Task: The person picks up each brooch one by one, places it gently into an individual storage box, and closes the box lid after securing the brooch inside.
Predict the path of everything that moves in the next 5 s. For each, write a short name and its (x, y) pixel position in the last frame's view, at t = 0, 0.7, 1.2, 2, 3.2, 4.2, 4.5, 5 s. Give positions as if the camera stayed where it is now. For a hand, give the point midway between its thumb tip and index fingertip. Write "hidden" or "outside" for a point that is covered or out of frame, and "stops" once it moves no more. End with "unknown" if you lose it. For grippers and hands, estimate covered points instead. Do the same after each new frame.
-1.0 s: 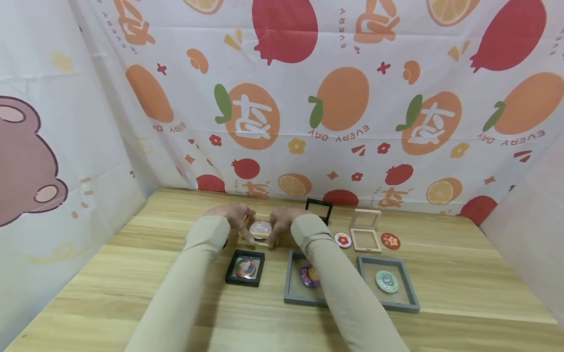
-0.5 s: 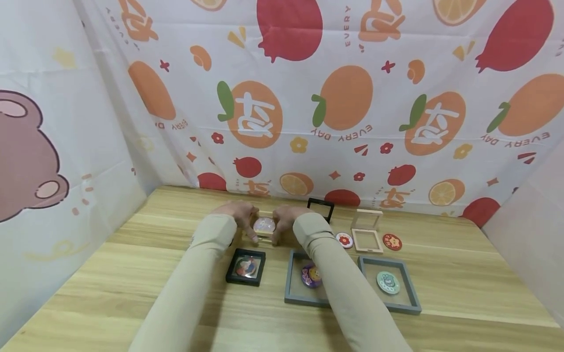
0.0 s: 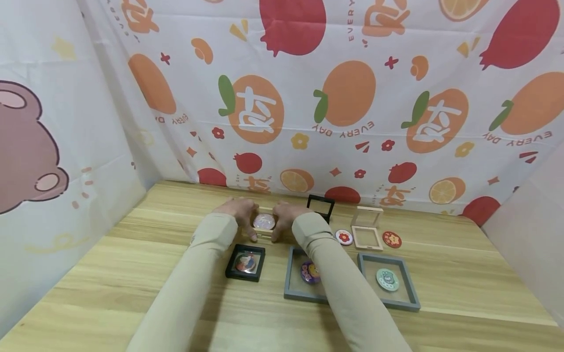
left hand: (241, 230) (239, 233) (239, 232) (239, 231) (259, 208) (291, 220) (293, 224) (290, 234)
right hand: (258, 232) (257, 235) (258, 235) (259, 235) (260, 217) (309, 221) (317, 223) (322, 227)

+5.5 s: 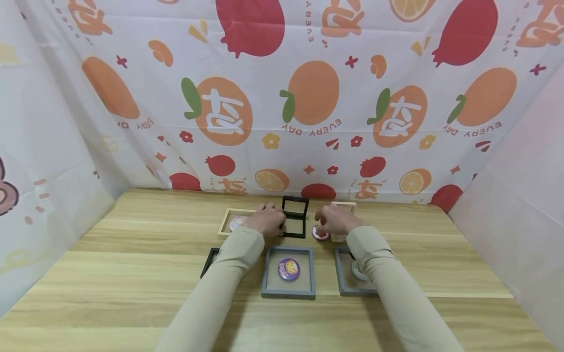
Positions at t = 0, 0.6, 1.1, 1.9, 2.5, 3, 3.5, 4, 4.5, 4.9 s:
white brooch with red flower: (321, 233) (320, 231) (320, 232) (319, 232) (317, 228) (310, 228) (307, 228) (305, 229) stops
right hand: (301, 227) (303, 231) (304, 235) (306, 236) (302, 231) (297, 232) (293, 232) (290, 232) stops

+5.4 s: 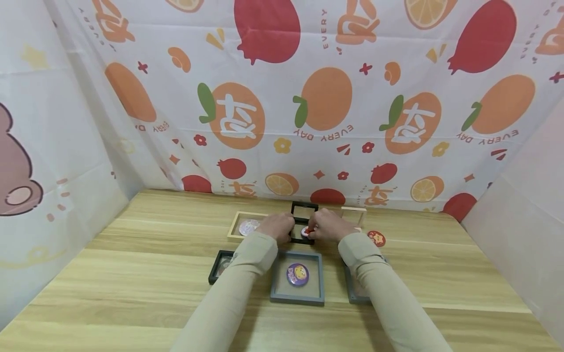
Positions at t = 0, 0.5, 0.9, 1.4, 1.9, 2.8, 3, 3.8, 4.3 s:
left hand: (272, 237) (272, 237) (273, 237) (273, 238) (273, 237) (273, 237) (273, 237) (272, 215) (275, 204)
right hand: (294, 235) (291, 235) (289, 235) (285, 235) (284, 234) (288, 234) (287, 235) (301, 226) (304, 211)

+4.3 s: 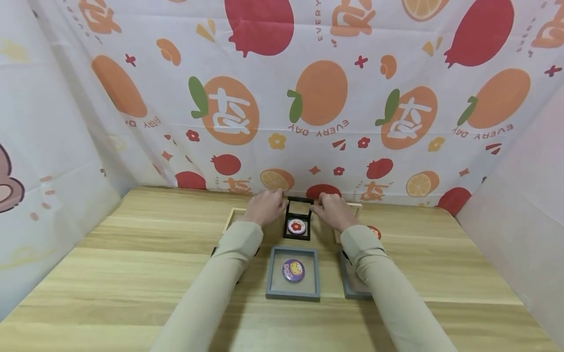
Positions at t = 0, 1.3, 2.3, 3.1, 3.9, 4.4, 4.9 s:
right hand: (300, 208) (292, 205) (291, 209) (291, 212) (292, 218) stops

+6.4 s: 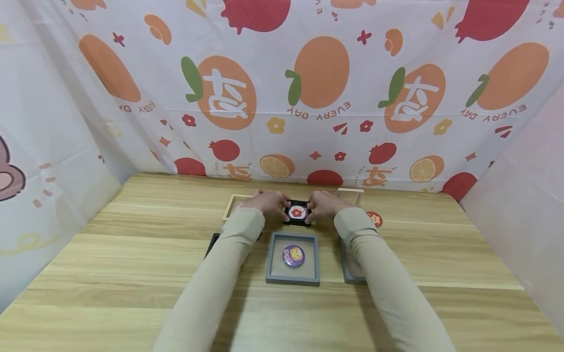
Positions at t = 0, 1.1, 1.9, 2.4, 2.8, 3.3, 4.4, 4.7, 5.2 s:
left hand: (275, 214) (275, 216) (275, 214) (277, 214) (292, 206) (306, 213) (320, 224) (320, 229) (318, 229)
right hand: (293, 220) (295, 219) (290, 213) (291, 211) (295, 206) (306, 208) (331, 210) (335, 211) (350, 211)

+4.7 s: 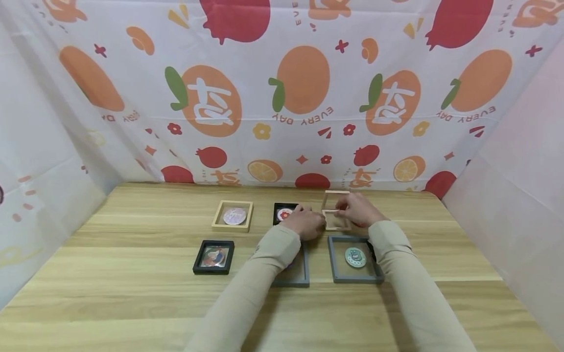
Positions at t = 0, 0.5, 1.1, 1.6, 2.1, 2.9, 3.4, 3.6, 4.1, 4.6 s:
red brooch with gold pattern: (360, 219) (360, 219) (357, 217) (357, 217) (356, 213) (347, 215) (344, 218) (343, 218) (337, 219) (334, 220)
right hand: (322, 213) (337, 212) (342, 220) (343, 219) (341, 215) (332, 219) (330, 220) (329, 221) (324, 223) (320, 224)

